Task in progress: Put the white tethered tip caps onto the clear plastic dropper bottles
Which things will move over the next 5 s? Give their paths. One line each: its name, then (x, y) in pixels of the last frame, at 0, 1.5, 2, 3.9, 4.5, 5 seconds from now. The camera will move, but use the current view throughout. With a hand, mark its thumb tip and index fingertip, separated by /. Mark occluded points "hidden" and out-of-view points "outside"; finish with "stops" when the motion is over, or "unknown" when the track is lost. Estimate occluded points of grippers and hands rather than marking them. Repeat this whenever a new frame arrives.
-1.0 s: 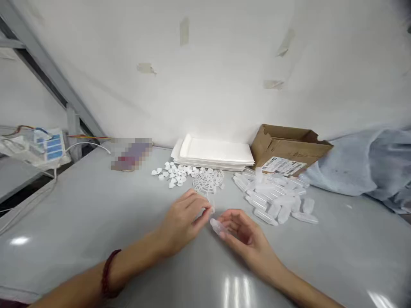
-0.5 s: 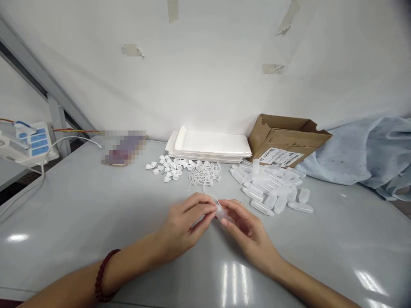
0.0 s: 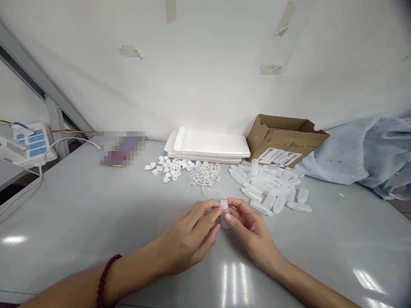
clear plastic dropper bottle: (225, 217) (194, 221) (146, 208) hidden (137, 204) (137, 204)
white tethered tip cap: (223, 204) (199, 205) (152, 195) hidden (146, 191) (146, 191)
left hand: (213, 226)/(225, 212) (188, 230)/(203, 210) (142, 218)/(156, 197) unknown
right hand: (226, 213)/(222, 205) (202, 222)/(196, 218) (157, 224)/(151, 199) (189, 222)/(193, 196) (226, 211)/(224, 191) (240, 193)/(235, 183)

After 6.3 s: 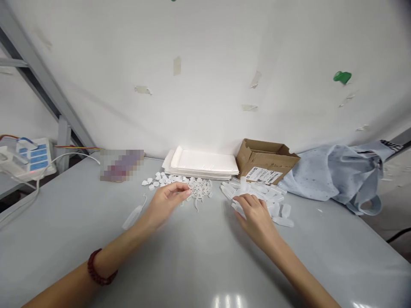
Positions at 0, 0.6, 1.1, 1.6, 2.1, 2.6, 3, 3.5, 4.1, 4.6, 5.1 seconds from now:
clear plastic dropper bottle: (238, 207) (234, 213) (214, 227) (214, 230) (212, 229) (213, 229) (213, 228) (213, 228) (208, 231) (210, 232) (190, 217)
white tethered tip cap: (190, 192) (179, 188) (203, 225) (203, 231) (205, 225) (206, 225) (206, 224) (208, 224) (206, 218) (212, 218) (193, 201)
left hand: (190, 191)/(189, 192) (181, 184)/(180, 188) (204, 228)/(202, 235) (207, 232)/(206, 234) (207, 231)/(210, 228) (207, 226)/(210, 230) (206, 227)/(209, 227) (208, 228)/(206, 228) (208, 225)/(207, 222) (209, 242)/(216, 218) (185, 229)/(195, 208)
right hand: (241, 209)/(233, 201) (239, 211)/(230, 211) (216, 230)/(210, 222) (214, 233)/(208, 226) (214, 232)/(208, 225) (214, 230)/(206, 222) (214, 230)/(205, 223) (211, 230)/(204, 223) (208, 233)/(200, 219) (209, 227)/(206, 218) (210, 228)/(205, 219)

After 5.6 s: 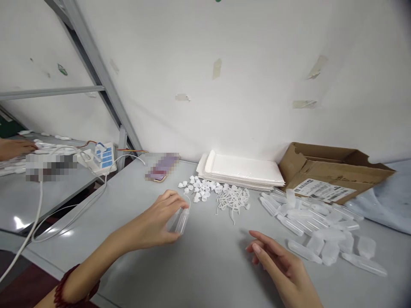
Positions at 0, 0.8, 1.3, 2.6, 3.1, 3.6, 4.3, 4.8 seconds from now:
clear plastic dropper bottle: hidden hidden hidden hidden hidden (298, 248) (275, 222) (260, 237)
white tethered tip cap: hidden hidden hidden hidden (222, 200) (219, 191) (230, 203) (247, 223)
left hand: (175, 230)/(188, 214) (167, 232)/(183, 216) (165, 230)/(183, 215) (223, 207)/(222, 210) (221, 201)/(223, 204) (220, 189)/(217, 189) (229, 207)/(232, 210) (245, 228)/(246, 231)
right hand: (257, 243)/(248, 233) (255, 243)/(248, 233) (255, 243)/(248, 233) (289, 244)/(272, 229) (304, 248)/(283, 240) (308, 251)/(283, 234) (282, 233)/(290, 239) (266, 246)/(271, 243)

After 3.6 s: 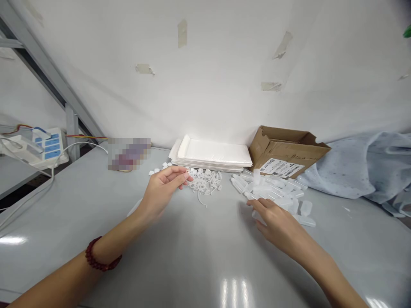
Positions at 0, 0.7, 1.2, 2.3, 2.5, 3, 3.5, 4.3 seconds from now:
clear plastic dropper bottle: (258, 217) (239, 198) (225, 212) (220, 224) (222, 219) (222, 224) (220, 226) (184, 212)
white tethered tip cap: (189, 175) (199, 185) (214, 202) (213, 216) (218, 209) (222, 208) (220, 210) (187, 197)
left hand: (189, 173)/(188, 173) (198, 189)/(201, 191) (212, 206)/(213, 209) (219, 222)/(221, 220) (217, 220)/(219, 200) (218, 236)/(222, 207) (213, 230)/(224, 209) (179, 222)/(189, 203)
right hand: (266, 218)/(248, 208) (243, 206)/(250, 211) (229, 219)/(234, 216) (224, 236)/(217, 212) (223, 227)/(216, 207) (228, 224)/(216, 210) (227, 225)/(212, 214) (217, 232)/(209, 215)

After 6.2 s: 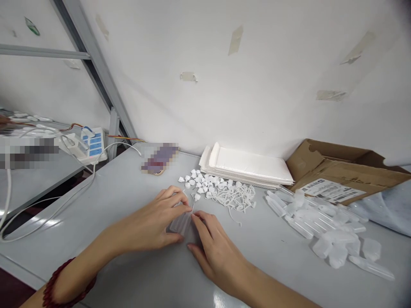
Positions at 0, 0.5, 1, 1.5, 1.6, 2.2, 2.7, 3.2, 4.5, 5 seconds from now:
white tethered tip cap: hidden hidden hidden hidden hidden hidden hidden hidden (235, 205) (253, 226)
small white cone cap: (197, 197) (197, 197) (197, 197) (195, 215) (195, 215) hidden hidden hidden hidden hidden
left hand: (181, 234)/(191, 220) (177, 233)/(187, 220) (182, 231)/(188, 214) (192, 219)/(199, 221) (194, 218)/(199, 220) (197, 214)/(194, 213) (198, 212)/(196, 214) (205, 176)/(205, 177) (231, 207)/(237, 212) (255, 227)/(252, 221)
right hand: (193, 245)/(188, 217) (192, 246)/(186, 224) (193, 248)/(186, 231) (223, 260)/(213, 245) (245, 264)/(233, 248) (285, 268)/(274, 253) (286, 270)/(274, 256) (287, 265)/(277, 251) (277, 224)/(267, 212) (282, 230)/(280, 227)

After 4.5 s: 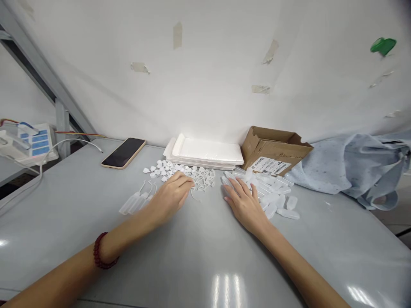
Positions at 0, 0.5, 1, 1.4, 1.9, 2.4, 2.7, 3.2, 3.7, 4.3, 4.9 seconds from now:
clear plastic dropper bottle: hidden (230, 199) (214, 217) (214, 217) (215, 219) (216, 222) (213, 224) (203, 218) (159, 206) (153, 211) (152, 210)
white tethered tip cap: (193, 185) (198, 195) (208, 205) (210, 207) (213, 210) (215, 208) (213, 210) (204, 204) (166, 191) (160, 197) (160, 196)
left hand: (189, 187)/(195, 190) (199, 196)/(198, 192) (204, 210)/(212, 209) (207, 213)/(215, 213) (207, 216)/(215, 215) (207, 219)/(216, 209) (213, 236)/(215, 214) (203, 222)/(207, 211) (156, 213)/(163, 205) (141, 217)/(151, 214) (140, 215)/(153, 211)
right hand: (229, 196)/(223, 188) (228, 198)/(228, 197) (214, 222)/(215, 208) (215, 222)/(215, 206) (215, 223)/(211, 207) (215, 216)/(214, 213) (213, 218)/(213, 216) (201, 208)/(205, 208) (169, 212)/(164, 204) (161, 224)/(155, 204) (161, 224)/(155, 210)

